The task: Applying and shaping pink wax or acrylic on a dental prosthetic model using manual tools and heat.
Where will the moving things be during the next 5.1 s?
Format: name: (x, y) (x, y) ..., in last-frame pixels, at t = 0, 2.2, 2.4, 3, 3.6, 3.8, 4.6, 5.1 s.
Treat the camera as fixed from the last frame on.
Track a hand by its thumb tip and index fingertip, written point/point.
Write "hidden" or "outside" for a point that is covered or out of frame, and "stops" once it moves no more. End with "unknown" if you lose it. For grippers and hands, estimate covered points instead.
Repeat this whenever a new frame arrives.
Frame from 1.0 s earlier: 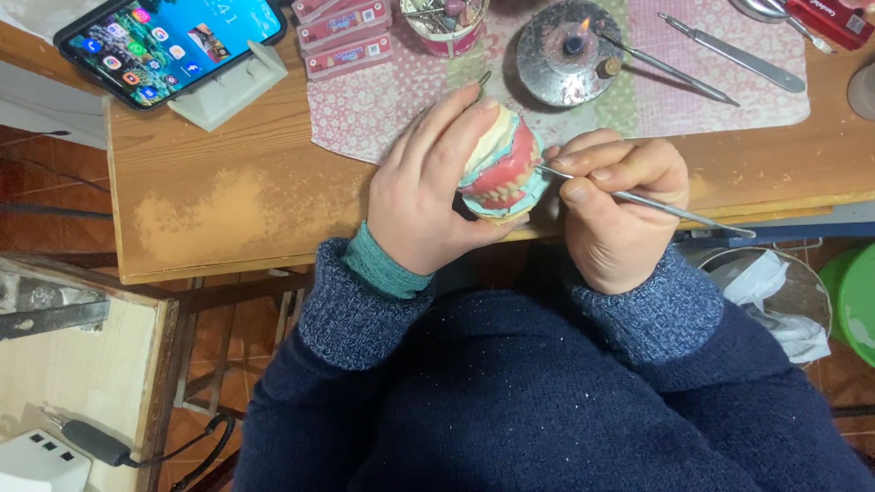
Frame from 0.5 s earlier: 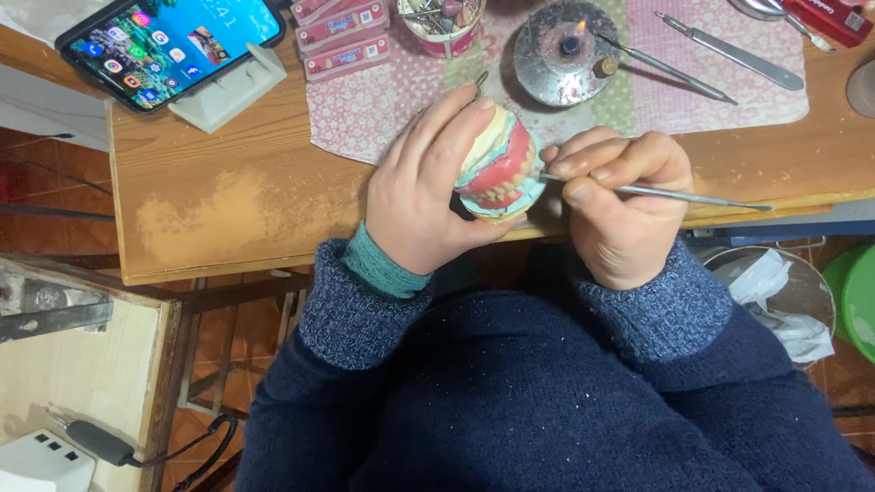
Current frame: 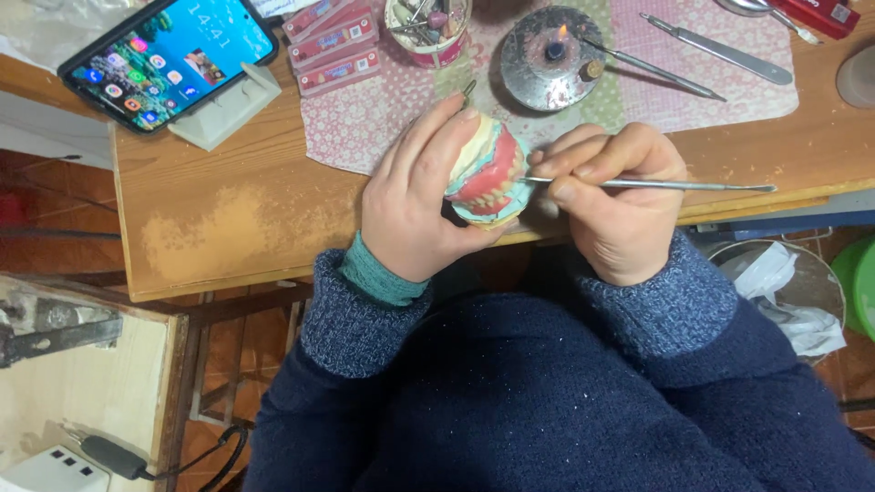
dental model with pink wax dentures: (488, 171) (486, 174) (488, 175) (508, 151) (507, 179) (507, 183) (500, 188) (497, 191)
long double-ended metal wax spatula: (648, 184) hidden hidden outside (682, 248) (685, 236) (672, 244) (669, 241)
translucent squeeze-bottle alcohol torch: (859, 78) hidden hidden outside (622, 185) (629, 182) (621, 202) (620, 205)
left hand: (514, 206)/(467, 113) (507, 219)/(456, 113) (499, 221)/(460, 113) (492, 205)/(460, 69) (482, 240)/(507, 99) (484, 243)/(511, 102) (471, 254)/(499, 106) (469, 251)/(497, 107)

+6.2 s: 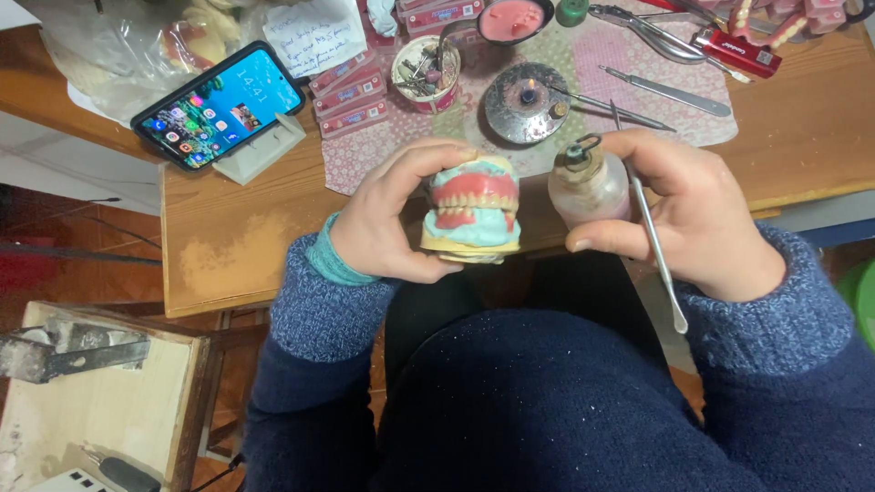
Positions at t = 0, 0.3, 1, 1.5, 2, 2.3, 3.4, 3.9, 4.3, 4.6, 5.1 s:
dental model with pink wax dentures: (472, 208) (477, 200) (472, 200) (489, 189) (470, 196) stops
long double-ended metal wax spatula: (647, 221) (622, 230) (596, 228) (815, 150) (771, 198) (746, 225) (614, 180) (610, 187) (611, 175) (612, 176) (606, 151)
translucent squeeze-bottle alcohol torch: (589, 187) (565, 198) (549, 196) (782, 94) (810, 128) stops
left hand: (459, 264)/(465, 155) (465, 257)/(471, 149) (472, 259)/(468, 151) (490, 253)/(469, 149) (486, 241)/(446, 169) (487, 242)/(440, 169) (489, 249)/(442, 170) (486, 248)/(443, 172) (483, 249)/(442, 173) (484, 245)/(442, 172) (485, 242)/(442, 169)
right hand: (571, 245)/(585, 161) (551, 254)/(565, 165) (530, 245)/(546, 175) (731, 137)/(777, 69) unknown

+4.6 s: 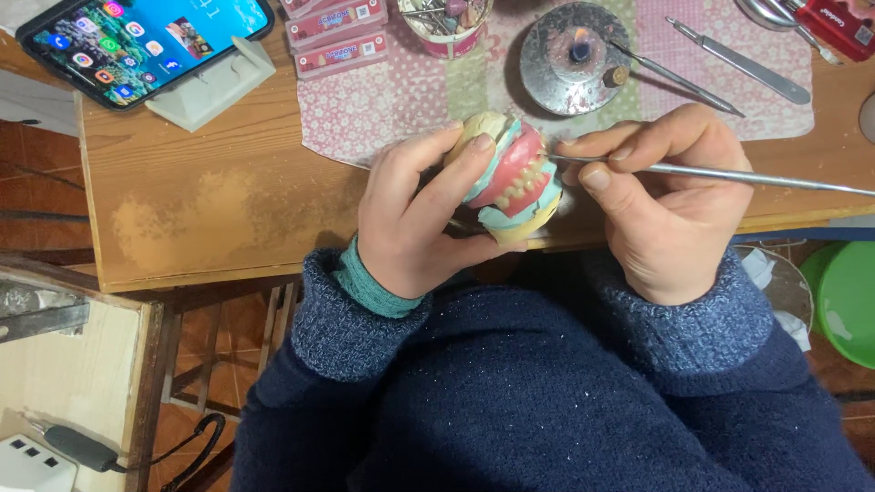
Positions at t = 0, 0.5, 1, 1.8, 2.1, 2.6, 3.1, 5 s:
long double-ended metal wax spatula: (714, 174) (717, 141) (715, 193) (695, 220) (693, 225) (704, 198) (706, 150) hidden
left hand: (514, 231)/(485, 143) (515, 228)/(487, 139) (509, 229)/(482, 135) (508, 241)/(479, 137) (510, 238)/(481, 133) (507, 234)/(478, 137) (505, 226)/(481, 128) (511, 227)/(475, 118)
right hand: (594, 165)/(638, 154) (598, 154)/(640, 142) (593, 168)/(641, 167) (587, 172)/(639, 181) (586, 172)/(630, 184) (589, 164)/(634, 162) (594, 142)/(641, 141) outside

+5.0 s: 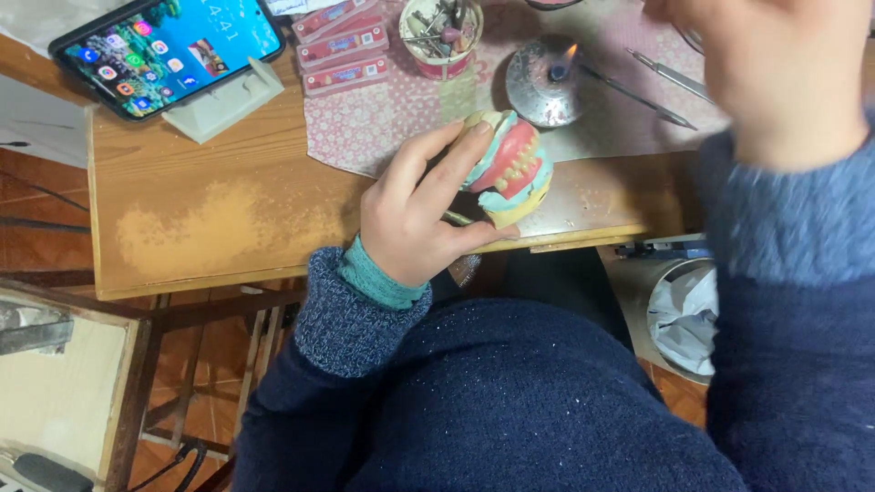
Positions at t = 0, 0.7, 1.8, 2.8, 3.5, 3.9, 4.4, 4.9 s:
long double-ended metal wax spatula: hidden (743, 130) (685, 182) (648, 234) (654, 208) outside outside outside
left hand: (510, 228)/(483, 130) (516, 234)/(483, 133) (514, 237)/(484, 138) (515, 235)/(482, 134) (515, 232)/(489, 133) (517, 225)/(489, 121) (511, 218)/(463, 115) (511, 215)/(466, 109)
right hand: (674, 31)/(659, 7) (642, 141)/(680, 131) (590, 164)/(625, 158) (558, 180)/(589, 192) (564, 179)/(591, 185) outside outside outside

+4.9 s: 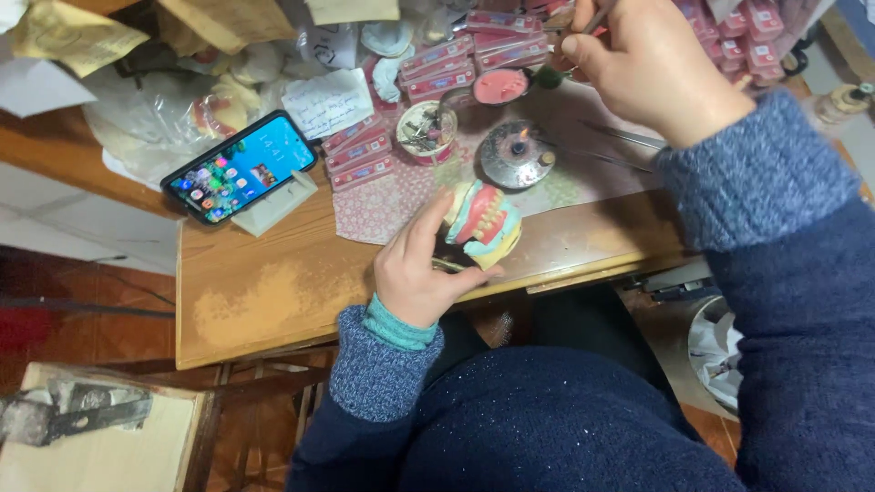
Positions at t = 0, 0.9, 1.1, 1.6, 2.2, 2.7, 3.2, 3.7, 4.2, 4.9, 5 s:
dental model with pink wax dentures: (481, 223) (497, 231) (492, 238) (488, 242) (490, 247) (487, 238) (498, 239) (492, 238) (488, 230) stops
long double-ended metal wax spatula: (596, 21) (769, 206) (643, 258) (620, 259) (639, 225) (613, 237) (809, 188) (714, 210) (605, 235) (602, 249) (601, 248)
translucent squeeze-bottle alcohol torch: (834, 109) (736, 166) (596, 235) (575, 253) (595, 222) (567, 233) (778, 144) (769, 160) stops
left hand: (500, 271)/(445, 194) (478, 272)/(482, 182) (468, 281)/(488, 191) (462, 284)/(478, 198) (466, 293)/(481, 198) (478, 288)/(481, 196) (497, 294)/(482, 214) (506, 283)/(470, 222) (502, 271)/(470, 214) stops
right hand: (562, 49)/(580, 48) (706, 190)/(757, 144) (590, 276)/(604, 202) (567, 297)/(577, 228) (582, 270)/(591, 201) (552, 281)/(570, 216) (757, 159)/(780, 124) (781, 232)/(777, 196) (553, 227)/(568, 220) (542, 240)/(560, 237) (544, 240)/(563, 240)

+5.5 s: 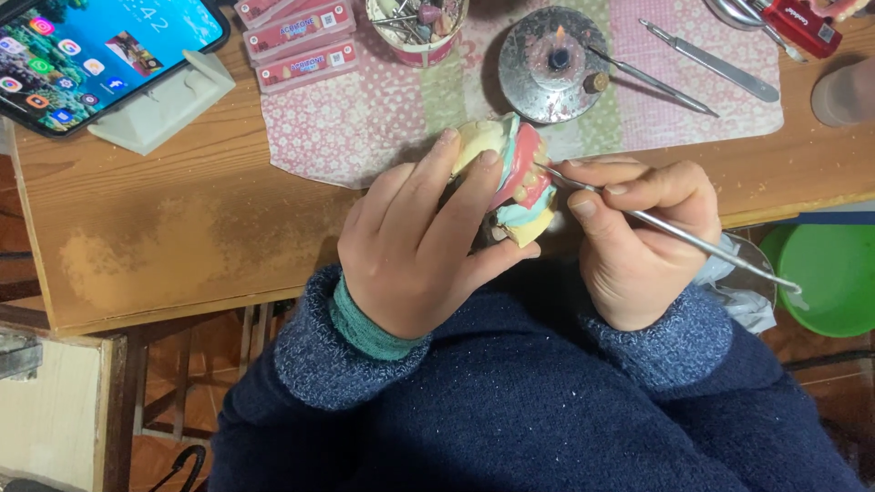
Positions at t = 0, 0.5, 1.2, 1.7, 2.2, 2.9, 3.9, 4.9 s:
long double-ended metal wax spatula: (669, 228) (683, 218) (708, 200) (717, 190) (693, 226) (700, 223) (714, 194) (683, 248)
right hand: (583, 196)/(623, 204) (584, 198)/(622, 201) (597, 179)/(639, 175) (594, 177)/(637, 173) (582, 191)/(630, 192) (589, 195)/(627, 194) (595, 175)/(640, 170) (569, 203)/(614, 207)

